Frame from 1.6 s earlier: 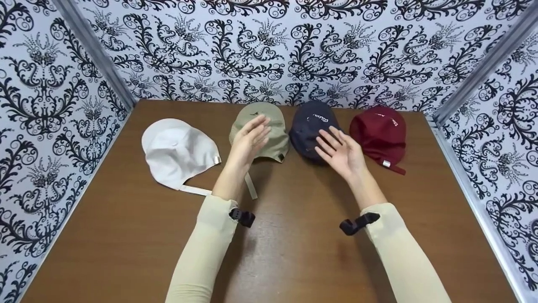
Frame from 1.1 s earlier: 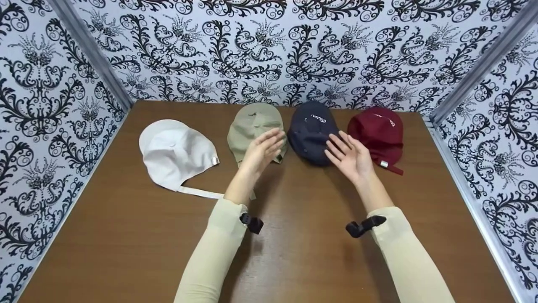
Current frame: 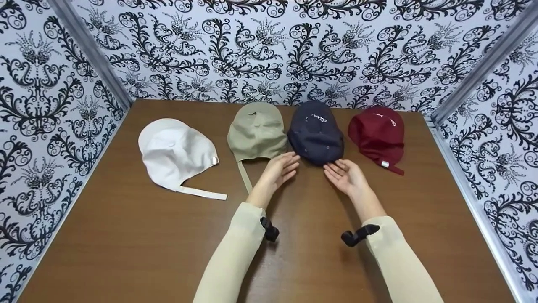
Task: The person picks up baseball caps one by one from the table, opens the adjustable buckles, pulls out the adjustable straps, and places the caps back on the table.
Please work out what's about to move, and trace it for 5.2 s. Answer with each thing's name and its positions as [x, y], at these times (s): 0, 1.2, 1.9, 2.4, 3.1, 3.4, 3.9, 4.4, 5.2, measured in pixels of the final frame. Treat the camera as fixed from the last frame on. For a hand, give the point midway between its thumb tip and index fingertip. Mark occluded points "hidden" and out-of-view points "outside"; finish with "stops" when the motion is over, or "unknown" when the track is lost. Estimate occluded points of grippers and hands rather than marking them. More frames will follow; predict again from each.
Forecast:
navy blue baseball cap: [315, 133] [315, 137] [317, 143] [319, 141] [318, 137] [316, 136] [311, 139] [305, 141] [298, 148]
left hand: [295, 157] [301, 162] [301, 154] [302, 153] [299, 151] [296, 153] [291, 154] [282, 156] [274, 158]

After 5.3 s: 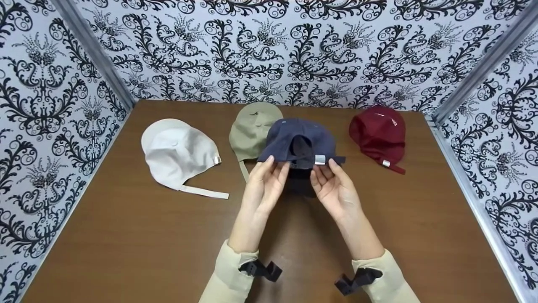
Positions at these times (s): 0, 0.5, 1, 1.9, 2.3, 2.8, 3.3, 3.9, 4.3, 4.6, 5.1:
navy blue baseball cap: [299, 146] [295, 150] stops
left hand: [276, 156] [274, 157] [294, 170] [320, 159] [315, 157] [311, 159] [309, 158] [304, 153] [306, 156] [309, 157] [309, 171]
right hand: [330, 163] [328, 162] [326, 160] [321, 160] [320, 161] stops

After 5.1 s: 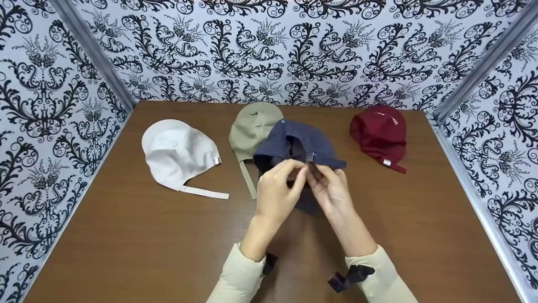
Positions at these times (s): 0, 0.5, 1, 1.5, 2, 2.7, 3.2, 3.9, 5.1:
left hand: [308, 170] [305, 168] [293, 159] [283, 157] [279, 156] [272, 154] [269, 153] [268, 154] [272, 162]

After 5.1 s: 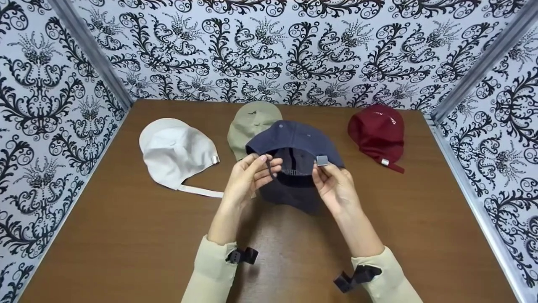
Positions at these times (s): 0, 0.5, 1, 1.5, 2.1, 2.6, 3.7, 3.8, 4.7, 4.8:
navy blue baseball cap: [294, 159] [295, 159] [295, 160] [296, 159] [305, 138] [313, 150] [316, 169] [317, 168] [320, 137] [320, 136]
left hand: [270, 161] [269, 161] [268, 162] [260, 151] [269, 142] [276, 161] [283, 175] [284, 173] [295, 149] [295, 148]
right hand: [324, 165] [326, 166] [329, 164] [331, 164] [344, 156] [346, 173] [351, 192] [352, 190] [351, 153] [353, 153]

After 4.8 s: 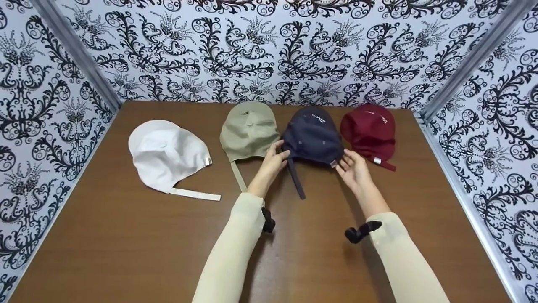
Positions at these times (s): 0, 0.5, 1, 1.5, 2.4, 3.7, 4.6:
dark red baseball cap: [369, 131] [369, 131] [369, 131] [369, 131] [369, 131] [368, 135] [362, 123]
left hand: [288, 148] [290, 150] [292, 155] [295, 154] [299, 160] [294, 165] [302, 167]
right hand: [346, 152] [351, 146] [356, 149] [368, 150] [393, 151] [375, 169] [394, 141]

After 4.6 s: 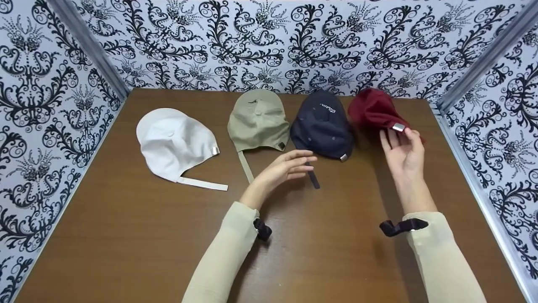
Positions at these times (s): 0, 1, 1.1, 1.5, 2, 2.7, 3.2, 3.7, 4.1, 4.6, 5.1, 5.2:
dark red baseball cap: [376, 114] [366, 130] [359, 130] [333, 133] [310, 131] [306, 139] [307, 156] [311, 161] [310, 161] [310, 172] stops
left hand: [311, 159] [345, 147] [343, 140] [304, 125] [284, 124] [282, 124] [304, 144] [321, 155] [323, 148] [318, 148] [312, 147] [312, 147]
right hand: [409, 133] [411, 113] [405, 115] [381, 120] [358, 134] [337, 137] [332, 140] [328, 143] [323, 147] stops

